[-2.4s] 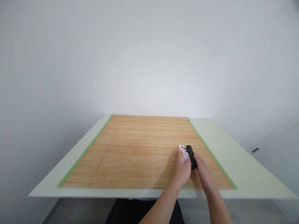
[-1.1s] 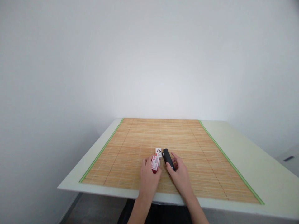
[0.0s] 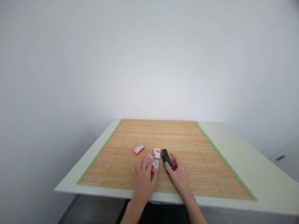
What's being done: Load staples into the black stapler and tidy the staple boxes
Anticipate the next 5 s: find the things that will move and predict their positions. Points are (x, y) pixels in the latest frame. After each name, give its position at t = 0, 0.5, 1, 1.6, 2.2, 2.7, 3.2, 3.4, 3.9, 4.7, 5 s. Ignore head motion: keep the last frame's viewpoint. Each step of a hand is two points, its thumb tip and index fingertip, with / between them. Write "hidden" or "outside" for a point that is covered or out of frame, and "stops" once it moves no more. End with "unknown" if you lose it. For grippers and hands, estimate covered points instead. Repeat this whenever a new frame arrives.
black stapler: (167, 160) (167, 160) (167, 160) (164, 160) (158, 158) (169, 159) stops
red and white staple box: (149, 159) (141, 163) (133, 166) stops
red and white staple box: (155, 166) (155, 166) (157, 169) (160, 174) (161, 173) (161, 173) (162, 173) (162, 174) (162, 173) stops
left hand: (155, 170)/(156, 160) (145, 165)/(146, 160) (161, 159)/(164, 154) (159, 177)/(161, 168) (156, 174)/(158, 163) (157, 172)/(157, 163) (160, 180)/(160, 172) (161, 180)/(161, 171) (161, 179)/(161, 170) (159, 179)/(159, 167) (158, 174)/(156, 165)
right hand: (168, 163)/(170, 154) (168, 162)/(171, 154) (168, 163)/(171, 154) (169, 165)/(167, 157) (157, 158)/(156, 153) (187, 157)/(186, 155) (175, 171)/(170, 175) (176, 170)/(170, 176) (175, 170)/(169, 175) (170, 178)/(166, 169) (170, 175)/(167, 165)

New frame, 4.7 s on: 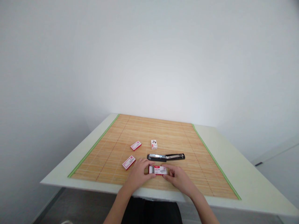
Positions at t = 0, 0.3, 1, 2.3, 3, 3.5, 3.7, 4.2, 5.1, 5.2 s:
red and white staple box: (159, 170) (159, 169) (156, 170) (156, 170) (153, 169) (155, 170) (158, 170) (160, 170) (157, 169) (157, 169)
left hand: (155, 176)/(155, 165) (155, 172)/(153, 163) (148, 162)/(150, 157) (148, 167)/(150, 165) (149, 175)/(151, 168) (149, 175)/(151, 168) (150, 175)/(151, 168) (150, 174)/(152, 168) (153, 171)/(153, 166) (151, 167)/(152, 163)
right hand: (166, 176)/(162, 167) (166, 173)/(164, 163) (154, 156)/(153, 156) (154, 158)/(154, 160) (155, 170)/(154, 171) (159, 168)/(157, 169) (163, 170)/(162, 163) (166, 174)/(165, 168) (165, 170)/(165, 164) (173, 163)/(174, 161)

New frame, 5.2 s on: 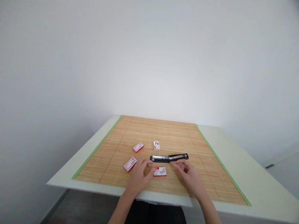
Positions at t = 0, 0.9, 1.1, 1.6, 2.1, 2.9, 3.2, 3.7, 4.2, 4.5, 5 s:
black stapler: (169, 158) (162, 155) (158, 155) (164, 159) (169, 162) (161, 165) (161, 165) (161, 165) (161, 165) (161, 166) (163, 167)
white staple box with black picture: (156, 146) (156, 146) (156, 146) (156, 146) (156, 146) (156, 146) (156, 146) (156, 146) (156, 146) (156, 146) (146, 146)
red and white staple box: (138, 147) (138, 147) (138, 147) (138, 147) (138, 147) (138, 147) (139, 147) (124, 144) (122, 145) stops
red and white staple box: (160, 171) (160, 171) (160, 171) (160, 171) (153, 170) (154, 170) (142, 161) (127, 153) (123, 158) stops
left hand: (153, 169)/(154, 165) (152, 169)/(156, 160) (151, 170)/(156, 160) (154, 176)/(158, 162) (154, 178)/(156, 163) (157, 178)/(155, 164) (142, 166)/(145, 155) (128, 156)/(128, 145) (126, 159)/(125, 155) (135, 152)/(136, 147) (147, 148)/(148, 147)
right hand: (176, 165)/(176, 163) (162, 152)/(163, 147) (155, 158)/(155, 152) (168, 160)/(165, 155) (171, 163)/(170, 162) (162, 169)/(161, 166) (162, 169)/(162, 167) (162, 169)/(162, 167) (162, 169)/(162, 168) (162, 170)/(162, 168) (163, 171)/(164, 172)

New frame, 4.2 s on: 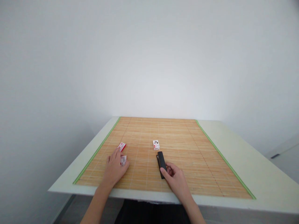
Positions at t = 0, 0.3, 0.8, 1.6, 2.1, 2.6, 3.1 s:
black stapler: (162, 164) (162, 165) (164, 166) (149, 164) (134, 160) stops
white staple box with black picture: (156, 144) (156, 144) (145, 146) (129, 148) stops
red and white staple box: (130, 165) (130, 165) (130, 165) (124, 165) (121, 165) stops
left hand: (126, 160)/(125, 156) (134, 153)/(135, 148) (146, 148)/(148, 147) (125, 150)/(126, 144) (122, 149)/(124, 143) (123, 148)/(125, 145) (122, 149)/(124, 146)
right hand: (163, 168)/(163, 167) (163, 168)/(163, 167) (164, 169)/(165, 171) (151, 178)/(149, 168) (136, 173)/(137, 162) (133, 171)/(136, 160) (132, 170)/(136, 159)

